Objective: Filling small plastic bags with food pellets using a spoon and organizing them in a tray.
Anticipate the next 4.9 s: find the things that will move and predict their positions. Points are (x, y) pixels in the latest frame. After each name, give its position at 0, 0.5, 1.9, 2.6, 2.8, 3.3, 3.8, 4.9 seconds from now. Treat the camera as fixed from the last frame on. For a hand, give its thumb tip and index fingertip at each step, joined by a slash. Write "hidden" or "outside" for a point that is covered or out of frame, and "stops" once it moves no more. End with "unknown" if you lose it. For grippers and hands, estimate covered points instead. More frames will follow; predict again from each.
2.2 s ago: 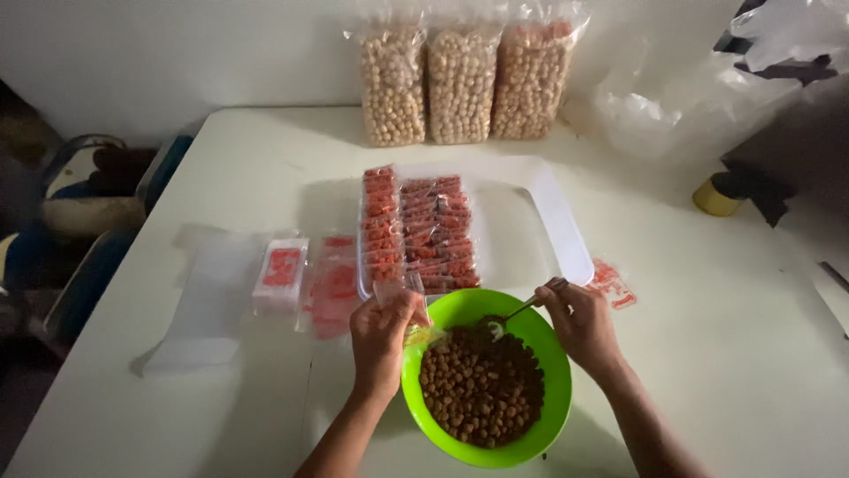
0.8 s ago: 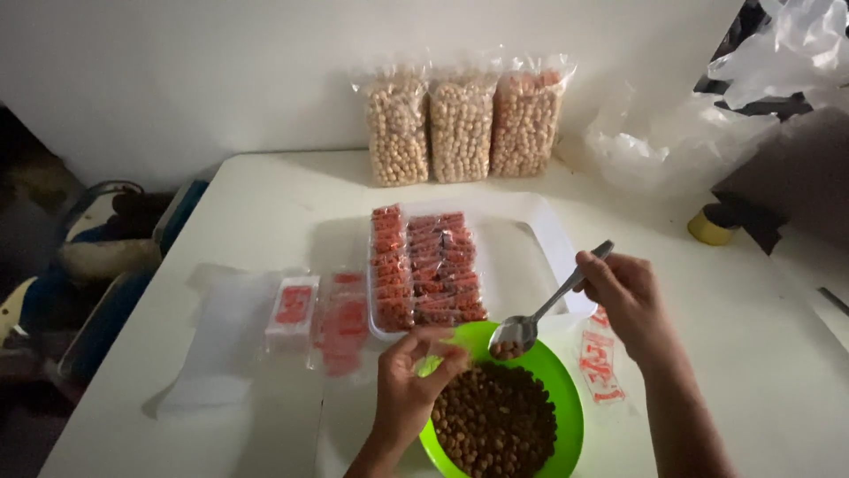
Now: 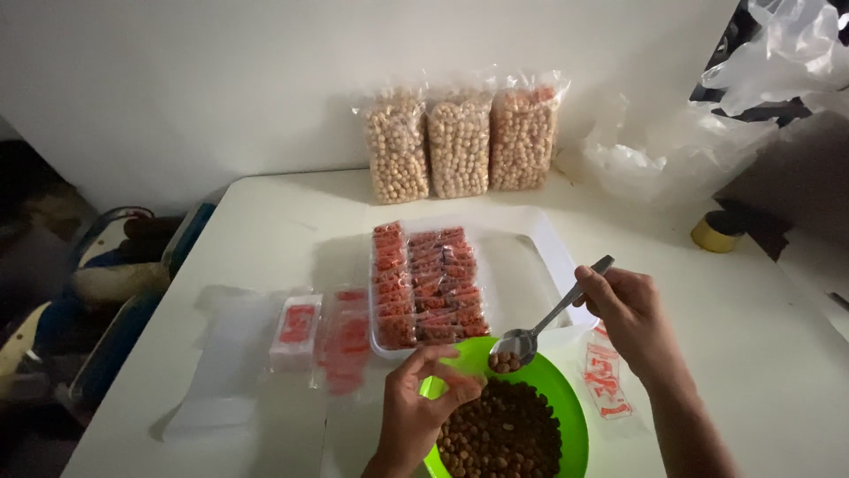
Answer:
metal spoon: (554, 313) (544, 318) (534, 305) (525, 356) (520, 369) (521, 369) (521, 369) (567, 362)
small clear plastic bag with red print: (454, 377) (462, 379) (458, 382) (461, 381) (461, 382) (472, 399) (479, 405) (471, 395)
left hand: (480, 385)/(461, 358) (482, 387)/(466, 357) (472, 392)/(469, 353) (460, 378)/(474, 376) (463, 377)/(475, 373) (482, 397)/(485, 392) (484, 388)/(484, 393) (494, 395)/(482, 374)
right hand: (579, 270)/(574, 309) (565, 279)/(561, 315) (575, 289)/(560, 301) (542, 335)/(540, 355) (533, 347)/(539, 366) (505, 400)/(486, 378) (523, 368)/(519, 363) (597, 335)/(605, 317)

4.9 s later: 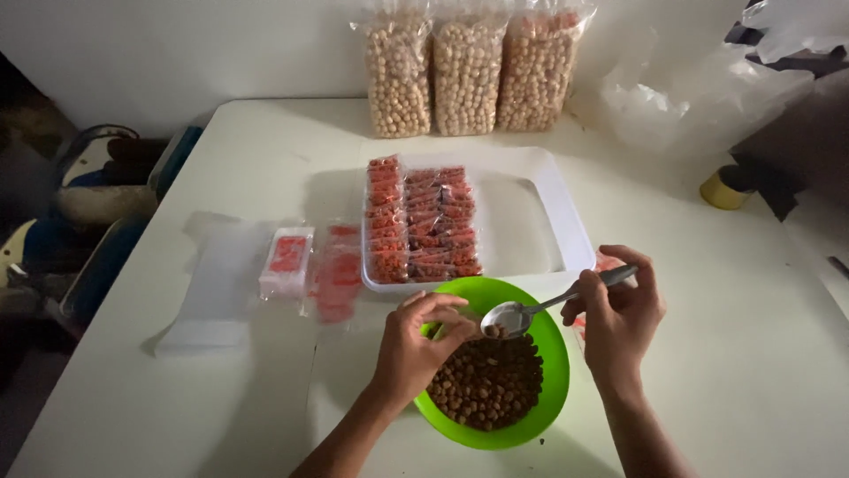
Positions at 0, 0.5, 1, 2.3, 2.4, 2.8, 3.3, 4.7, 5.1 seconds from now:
metal spoon: (554, 300) (560, 298) (556, 305) (565, 307) (565, 309) (560, 310) (530, 320) (512, 310) (501, 327)
small clear plastic bag with red print: (455, 327) (464, 330) (459, 330) (467, 331) (467, 332) (463, 326) (471, 327) (435, 304) (438, 292)
left hand: (478, 328)/(468, 308) (477, 326)/(466, 294) (480, 331)/(474, 309) (483, 336)/(476, 307) (482, 336)/(476, 308) (483, 334)/(478, 310) (481, 339)/(476, 312) (431, 311)/(422, 285) (452, 315)/(439, 288)
right hand: (588, 276)/(599, 258) (596, 273)/(613, 237) (589, 280)/(605, 239) (602, 283)/(624, 242) (602, 283)/(622, 242) (591, 286)/(614, 251) (543, 313)/(573, 289) (511, 301)/(512, 305) (500, 322)/(500, 325)

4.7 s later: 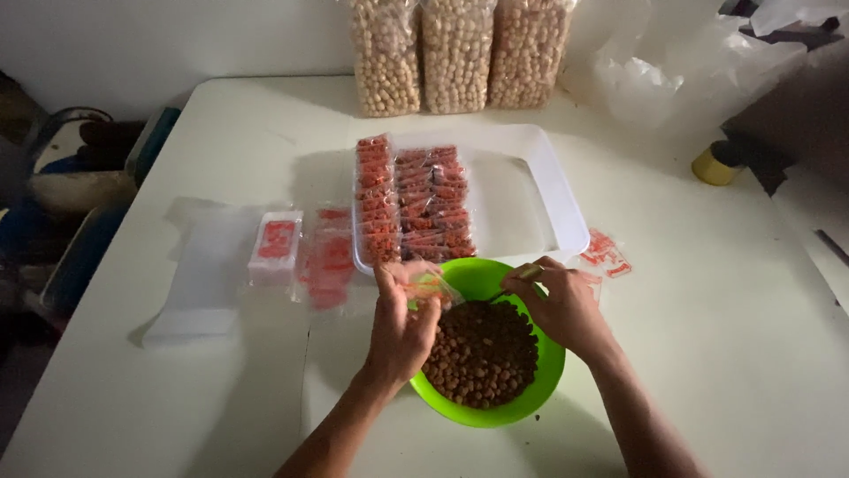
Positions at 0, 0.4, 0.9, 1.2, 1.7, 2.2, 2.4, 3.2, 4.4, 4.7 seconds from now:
metal spoon: (508, 291) (497, 308) (513, 298) (515, 290) (520, 288) (525, 281) (540, 281) (527, 220) (513, 290) (489, 272)
small clear plastic bag with red print: (430, 287) (433, 274) (428, 275) (423, 274) (422, 272) (424, 275) (436, 287) (441, 291) (425, 278) (421, 272)
left hand: (426, 294)/(417, 267) (448, 297)/(433, 270) (447, 290)/(446, 281) (443, 286)/(442, 280) (442, 287)/(436, 268) (455, 302)/(434, 260) (461, 306)/(441, 262) (453, 308)/(445, 268) (441, 298)/(428, 251) (434, 294)/(419, 243)
right hand: (507, 282)/(508, 286) (496, 303)/(495, 306) (520, 277)/(506, 263) (528, 267)/(515, 260) (538, 260)/(526, 258) (543, 256)/(532, 252) (567, 252)/(563, 232) (560, 187)/(555, 165) (523, 265)/(513, 255) (496, 261)/(484, 258)

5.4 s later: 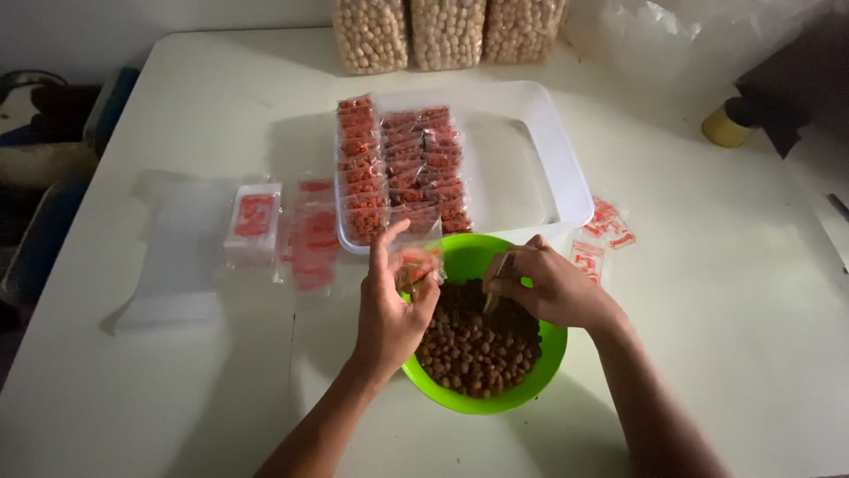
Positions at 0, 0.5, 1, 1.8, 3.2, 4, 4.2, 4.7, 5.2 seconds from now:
metal spoon: (495, 292) (502, 294) (505, 282) (500, 294) (506, 298) (505, 289) (515, 279) (539, 185) (604, 202)
small clear plastic bag with red print: (418, 255) (416, 256) (418, 256) (417, 257) (418, 257) (419, 256) (418, 261) (432, 266) (425, 266)
left hand: (427, 279)/(411, 223) (427, 278)/(407, 223) (427, 275)/(408, 221) (431, 277)/(410, 219) (429, 279)/(410, 223) (429, 278)/(412, 223) (433, 279)/(413, 221) (444, 287)/(429, 228) (442, 280)/(423, 227)
right hand: (481, 290)/(488, 298) (504, 273)/(492, 264) (508, 260)/(496, 252) (515, 269)/(502, 265) (514, 272)/(500, 276) (516, 255)/(502, 251) (538, 239)/(528, 234) (576, 139)/(571, 120) (659, 177)/(654, 180)

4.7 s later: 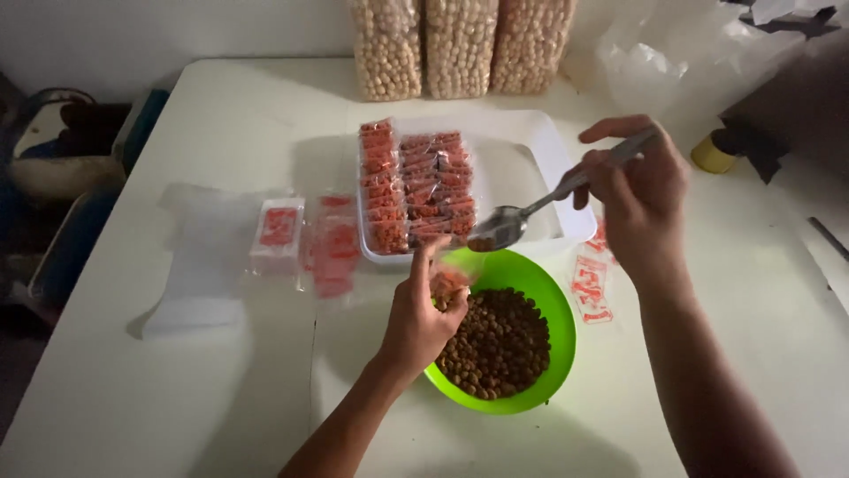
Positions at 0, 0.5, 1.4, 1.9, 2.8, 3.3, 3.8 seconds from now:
metal spoon: (554, 197) (610, 213) (510, 299) (513, 306) (515, 301) (513, 298) (515, 288)
right hand: (587, 158)/(582, 142) (658, 191)/(654, 194) (500, 297)/(504, 292) (508, 297)/(506, 295) (521, 281)/(507, 276) (521, 282)/(513, 283) (530, 266)/(519, 279)

